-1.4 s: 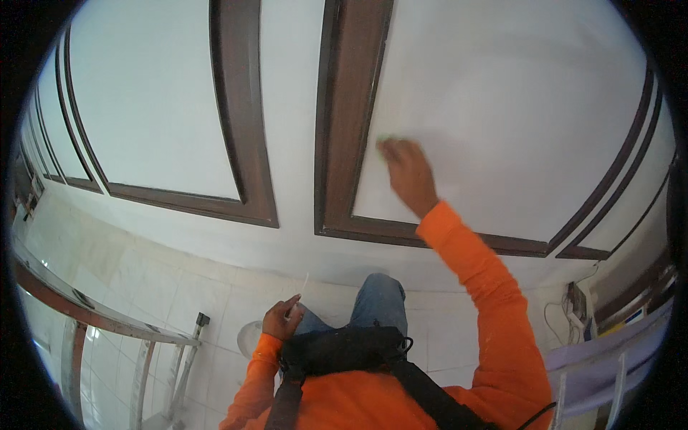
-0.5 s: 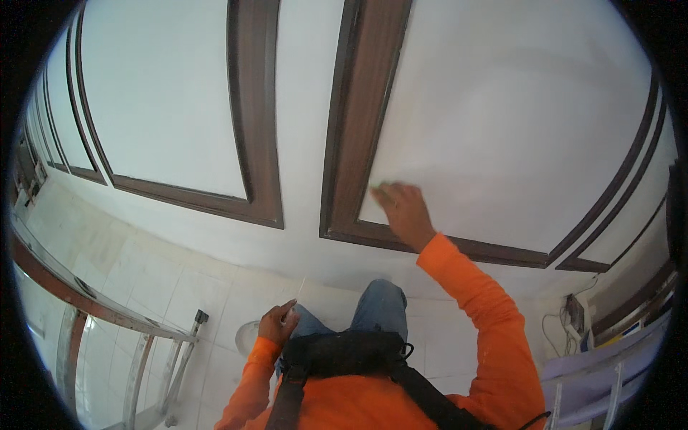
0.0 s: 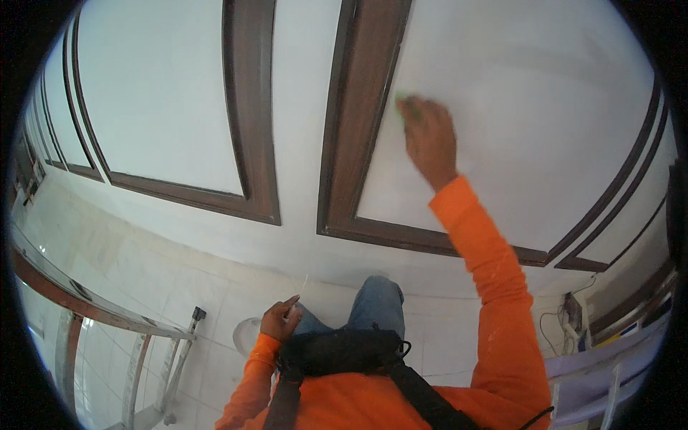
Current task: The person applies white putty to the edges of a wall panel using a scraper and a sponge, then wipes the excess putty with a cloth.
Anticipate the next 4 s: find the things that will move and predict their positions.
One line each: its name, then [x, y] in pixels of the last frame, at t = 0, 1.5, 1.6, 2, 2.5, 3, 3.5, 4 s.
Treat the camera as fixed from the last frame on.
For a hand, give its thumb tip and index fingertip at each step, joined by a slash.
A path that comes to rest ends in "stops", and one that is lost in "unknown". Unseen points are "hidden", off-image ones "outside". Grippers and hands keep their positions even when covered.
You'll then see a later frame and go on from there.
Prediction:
green plastic putty spreader: [401, 100] [357, 237] [357, 237] [362, 237] [361, 233] [360, 246] [365, 235] [365, 245]
metal putty knife: [298, 297] [327, 272] [328, 272] [319, 258] [333, 267] [333, 265] [334, 269] [329, 258]
left hand: [299, 313]/[295, 297] [325, 282]/[339, 275] [324, 282]/[339, 276] [317, 274]/[328, 266] [331, 281]/[341, 273] [330, 278]/[341, 271] [330, 280]/[342, 275] [328, 273]/[338, 265]
right hand: [410, 121]/[401, 102] [367, 244]/[359, 234] [367, 244]/[359, 235] [374, 242]/[364, 234] [374, 241]/[365, 229] [363, 249]/[357, 239] [377, 239]/[368, 229] [373, 246]/[367, 241]

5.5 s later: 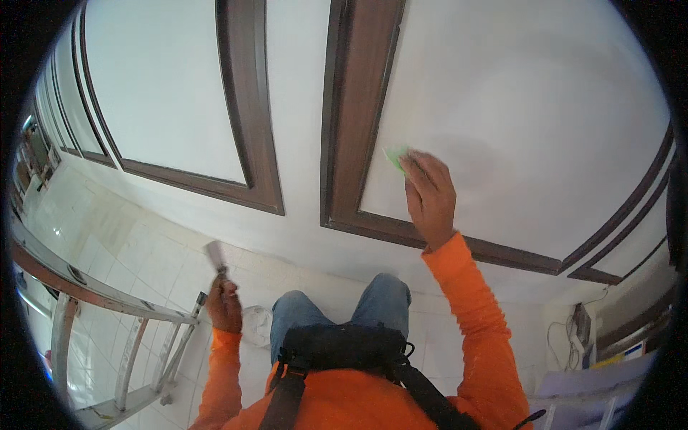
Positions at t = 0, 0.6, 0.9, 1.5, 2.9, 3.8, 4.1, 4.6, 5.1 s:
green plastic putty spreader: [397, 158] [393, 136] [387, 132] [412, 133] [387, 168] [417, 91] [384, 189] [389, 191] [400, 270]
metal putty knife: [221, 270] [148, 307] [151, 311] [145, 318] [159, 319] [214, 312] [221, 324] [240, 329] [256, 349]
left hand: [228, 285]/[229, 275] [157, 316]/[152, 304] [160, 320]/[152, 308] [154, 325]/[144, 318] [168, 327]/[163, 320] [216, 322]/[215, 321] [225, 330]/[225, 330] [245, 336]/[248, 339] [259, 354]/[263, 361]
right hand: [415, 175]/[409, 158] [418, 153]/[398, 143] [413, 151]/[396, 139] [425, 155]/[414, 139] [387, 191]/[376, 174] [419, 120]/[410, 95] [393, 204]/[381, 190] [393, 208]/[382, 195] [408, 277]/[398, 266]

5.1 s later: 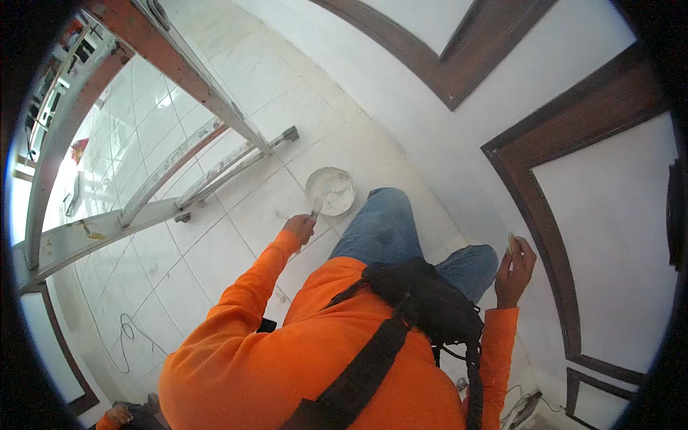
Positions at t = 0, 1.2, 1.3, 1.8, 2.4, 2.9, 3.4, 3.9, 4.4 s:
green plastic putty spreader: [511, 242] [497, 265] [496, 261] [484, 219] [423, 193] [482, 183] [610, 164] [586, 157] [618, 138]
metal putty knife: [315, 213] [290, 203] [294, 204] [315, 148] [378, 142] [366, 129] [350, 149] [333, 147] [332, 147]
round bowl of white putty: [330, 191] [328, 195] [326, 197] [366, 154] [444, 171] [426, 155] [403, 169] [387, 167] [385, 167]
left hand: [315, 219]/[312, 229] [308, 198]/[295, 202] [310, 202]/[300, 208] [327, 151]/[325, 155] [403, 149]/[392, 155] [383, 136]/[381, 139] [364, 150]/[364, 157] [348, 149]/[355, 155] [346, 149]/[352, 157]
right hand: [511, 254]/[514, 238] [498, 269]/[500, 261] [498, 267]/[500, 259] [485, 228]/[484, 214] [438, 209]/[426, 196] [490, 185]/[480, 177] [602, 184]/[616, 168] [570, 170]/[577, 153] [601, 156]/[611, 138]

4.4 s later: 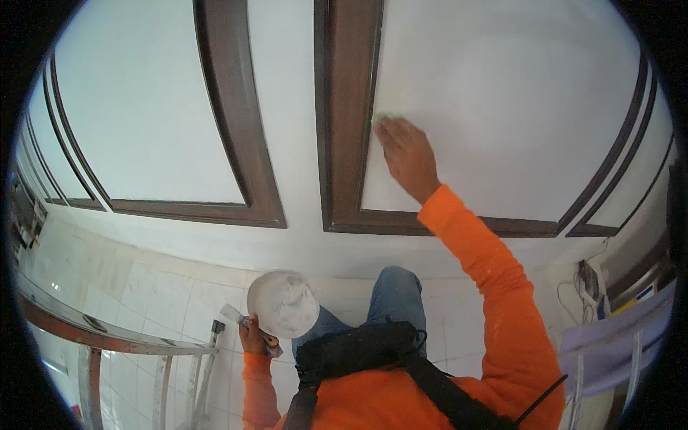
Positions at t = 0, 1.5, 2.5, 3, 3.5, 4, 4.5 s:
green plastic putty spreader: [385, 118] [385, 110] [374, 196] [379, 161] [394, 127] [377, 198] [370, 207]
right hand: [388, 146]/[379, 128] [394, 137]/[379, 119] [380, 214]/[366, 200] [385, 183]/[372, 170] [398, 152]/[383, 138] [383, 209]/[370, 198] [375, 224]/[362, 212]

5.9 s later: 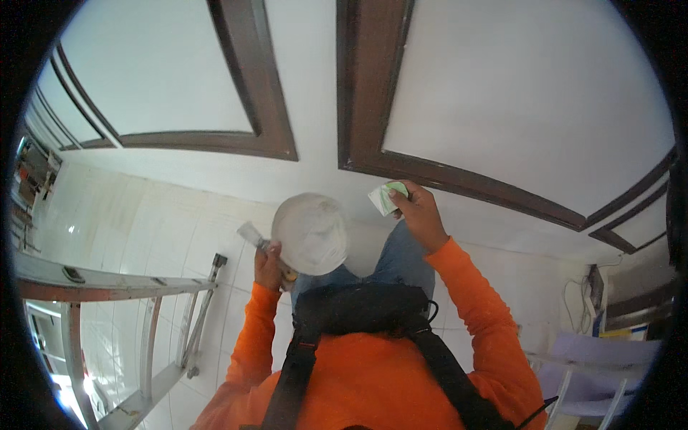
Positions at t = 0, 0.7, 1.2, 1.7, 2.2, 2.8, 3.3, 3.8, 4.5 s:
green plastic putty spreader: [387, 197] [368, 208] [358, 205] [408, 164] [397, 142] [408, 152] [393, 146] [409, 113] [387, 148]
metal putty knife: [262, 244] [281, 223] [293, 220] [279, 235] [269, 244] [265, 246] stops
round bowl of white putty: [311, 233] [332, 206] [340, 193] [326, 214] [313, 220] [309, 223] [310, 226] stops
left hand: [273, 243]/[279, 241] [302, 222]/[302, 223] [316, 218]/[313, 216] [297, 231]/[300, 230] [284, 238]/[287, 238] [280, 241]/[283, 241] [280, 241]/[285, 244] [284, 246]/[286, 244] [280, 245]/[285, 251]
right hand: [392, 192]/[386, 187] [373, 207]/[378, 202] [366, 206]/[369, 201] [408, 174]/[412, 160] [404, 144]/[406, 141] [412, 150]/[416, 146] [400, 151]/[402, 146] [411, 119]/[416, 117] [397, 150]/[397, 145]

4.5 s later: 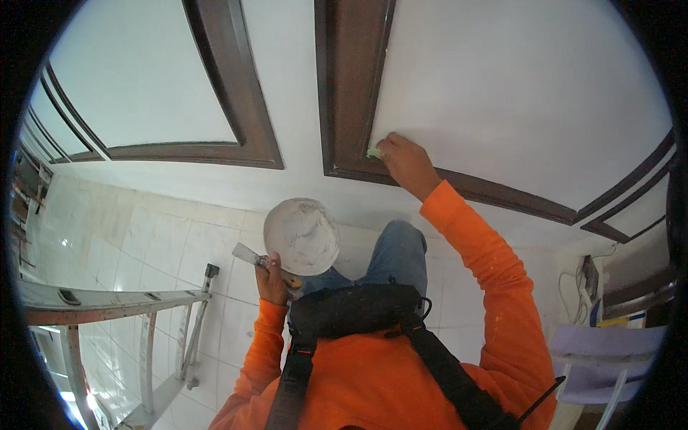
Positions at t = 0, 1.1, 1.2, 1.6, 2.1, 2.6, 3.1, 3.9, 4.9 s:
green plastic putty spreader: [374, 153] [376, 153] [374, 154] [375, 154] [382, 123] [390, 139] [396, 85] [413, 117] [429, 98]
right hand: [384, 155]/[384, 150] [383, 156]/[384, 152] [384, 157]/[386, 153] [382, 155]/[384, 153] [389, 129]/[396, 128] [394, 141]/[397, 135] [398, 100]/[403, 92] [414, 122]/[424, 122] [431, 110]/[435, 93]

